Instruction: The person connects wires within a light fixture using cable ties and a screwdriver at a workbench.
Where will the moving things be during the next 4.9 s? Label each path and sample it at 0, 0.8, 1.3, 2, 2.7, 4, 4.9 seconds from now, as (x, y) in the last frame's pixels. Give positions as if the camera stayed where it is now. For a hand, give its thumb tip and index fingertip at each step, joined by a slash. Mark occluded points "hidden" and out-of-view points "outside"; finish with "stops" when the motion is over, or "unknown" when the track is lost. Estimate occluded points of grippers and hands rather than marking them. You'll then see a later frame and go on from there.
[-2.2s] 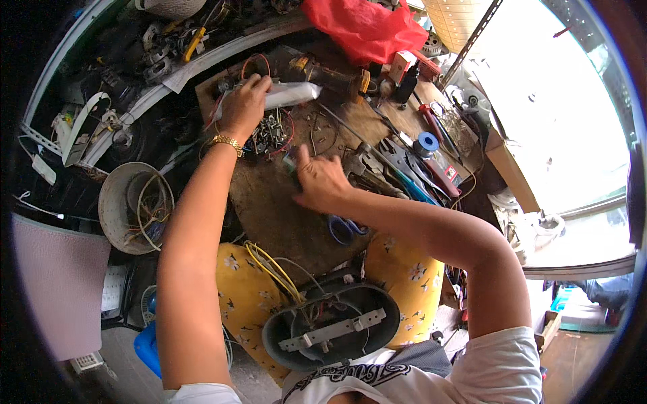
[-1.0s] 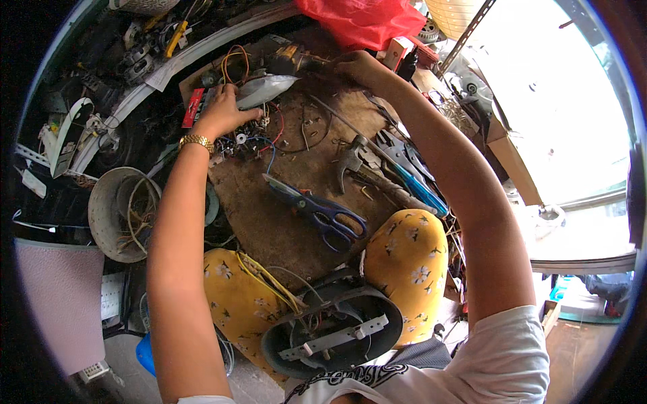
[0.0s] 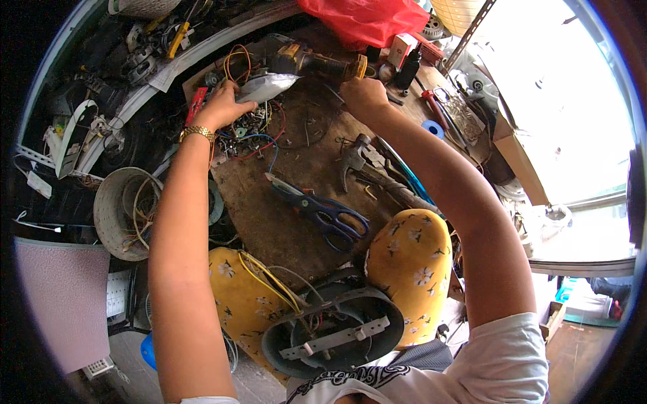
pack of white cable ties with red header: (251, 91) (246, 93) (251, 89) (247, 92) (247, 92) (238, 92) (238, 92)
left hand: (255, 108)/(231, 85) (263, 110)/(227, 84) (261, 103)/(231, 78) (254, 105)/(231, 86) (256, 104)/(232, 84) (306, 290)/(317, 278) (204, 308)/(205, 301)
right hand: (347, 96)/(350, 99) (295, 96)/(291, 93) (302, 104)/(284, 96) (302, 113)/(279, 111) (288, 125)/(273, 126) (318, 295)/(302, 280) (377, 65)/(400, 39)

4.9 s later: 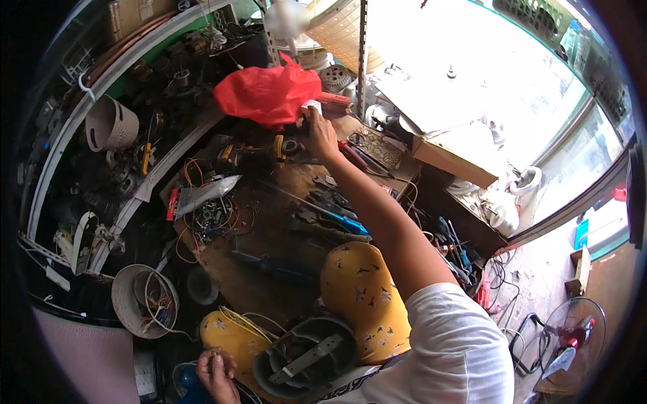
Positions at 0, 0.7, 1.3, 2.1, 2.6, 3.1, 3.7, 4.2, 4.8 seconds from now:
long blue-handled screwdriver: (323, 211) (323, 211) (330, 210) (376, 120) (369, 332) (332, 348) (337, 347) (364, 312) (350, 318)
small metal screw: (215, 353) (222, 351) (232, 365) (271, 370) (280, 369) (279, 367) (279, 368) (283, 368) (284, 366)
left hand: (210, 354)/(210, 350) (222, 354)/(224, 347) (232, 366)/(231, 360) (271, 371)/(266, 367) (284, 372)/(276, 369) stops
right hand: (299, 136)/(308, 106) (351, 150)/(359, 144) (342, 207)/(349, 199) (468, 91)/(456, 69) unknown

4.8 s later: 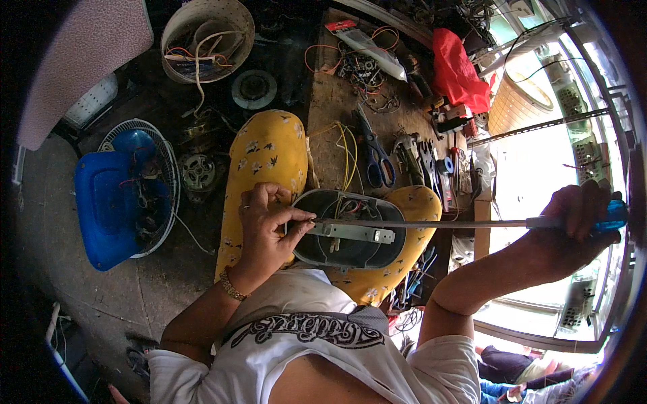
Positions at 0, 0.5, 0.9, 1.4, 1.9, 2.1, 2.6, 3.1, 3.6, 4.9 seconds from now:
long blue-handled screwdriver: (495, 223) (495, 229) (489, 233) (489, 261) (579, 312) (583, 309) (560, 297) (517, 248) (496, 214) (512, 192)
small metal screw: (313, 220) (312, 224) (310, 223) (304, 267) (536, 392) (547, 379) (542, 357) (499, 315) (491, 301) (489, 292)
left hand: (310, 226)/(307, 218) (302, 230)/(313, 221) (301, 230)/(313, 219) (309, 228)/(315, 205) (545, 366)/(550, 18) unknown

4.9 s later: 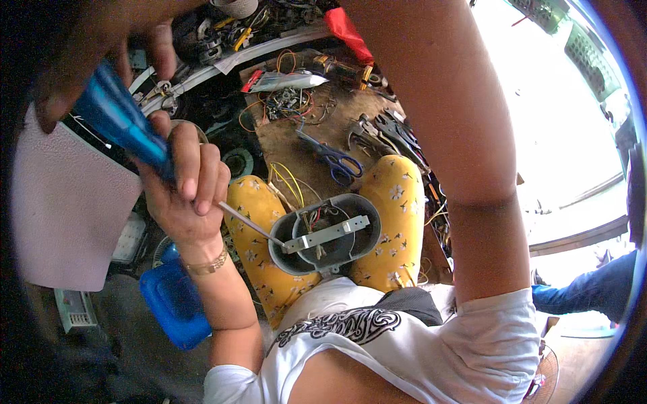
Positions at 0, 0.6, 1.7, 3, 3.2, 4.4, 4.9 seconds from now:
long blue-handled screwdriver: (192, 187) (183, 201) (187, 247) (172, 235) (181, 256) (185, 257) (192, 262)
left hand: (117, 167)/(166, 103) (253, 224)/(254, 203) (293, 254)/(298, 238) stops
right hand: (80, 261)/(53, 204) (77, 272)/(48, 217) (83, 273)/(46, 212) (73, 266)/(39, 209) (83, 312)/(29, 248) (86, 313)/(36, 234) unknown

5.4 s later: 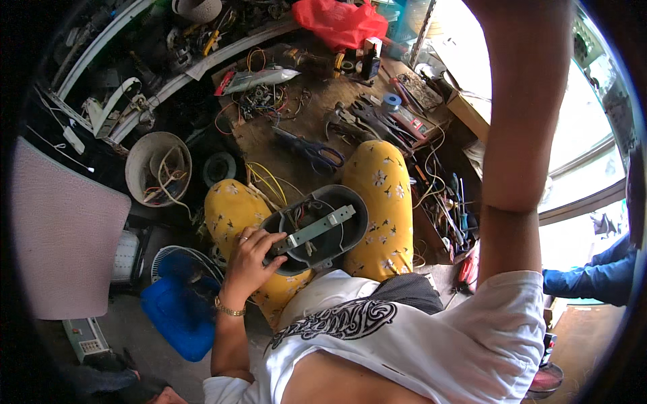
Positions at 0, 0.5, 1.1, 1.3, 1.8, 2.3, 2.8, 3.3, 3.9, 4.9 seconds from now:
long blue-handled screwdriver: (360, 235) (436, 210) (427, 210) (427, 211) (425, 218) (425, 216) (427, 217) (514, 172) (511, 161) (453, 191)
small metal screw: hidden hidden hidden hidden hidden hidden hidden (272, 96) (306, 214) (307, 202)
left hand: (284, 260)/(284, 237) (288, 264)/(287, 244) (289, 266)/(289, 244) (297, 246)/(295, 227) (285, 97)/(285, 94) (294, 98)/(296, 95) (304, 107)/(303, 103) (269, 95)/(271, 100) (298, 209)/(298, 211) (297, 198)/(303, 200)
right hand: (196, 138)/(178, 77) (368, 230)/(356, 207) (364, 226)/(353, 210) (361, 227)/(352, 212) (356, 228)/(350, 212) (354, 230)/(347, 219) (357, 227)/(351, 212) (551, 118)/(547, 91) (538, 163)/(509, 161) (529, 184)/(487, 202)

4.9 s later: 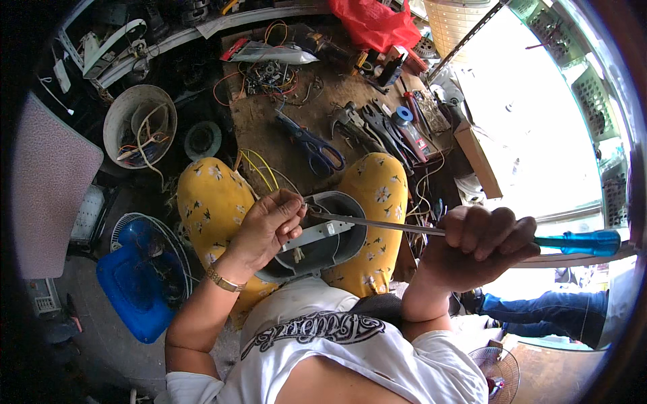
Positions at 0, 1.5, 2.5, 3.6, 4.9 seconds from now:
long blue-handled screwdriver: (475, 236) (345, 204) (327, 241) (327, 249) (454, 194)
left hand: (294, 199)/(300, 203) (326, 225)/(324, 221) (314, 239)/(309, 227) (313, 241)/(309, 227) (319, 230)/(314, 230)
right hand: (543, 246)/(504, 254) (340, 227)/(333, 217) (333, 242)/(327, 229) (339, 246)/(324, 234) (466, 209)/(430, 189)

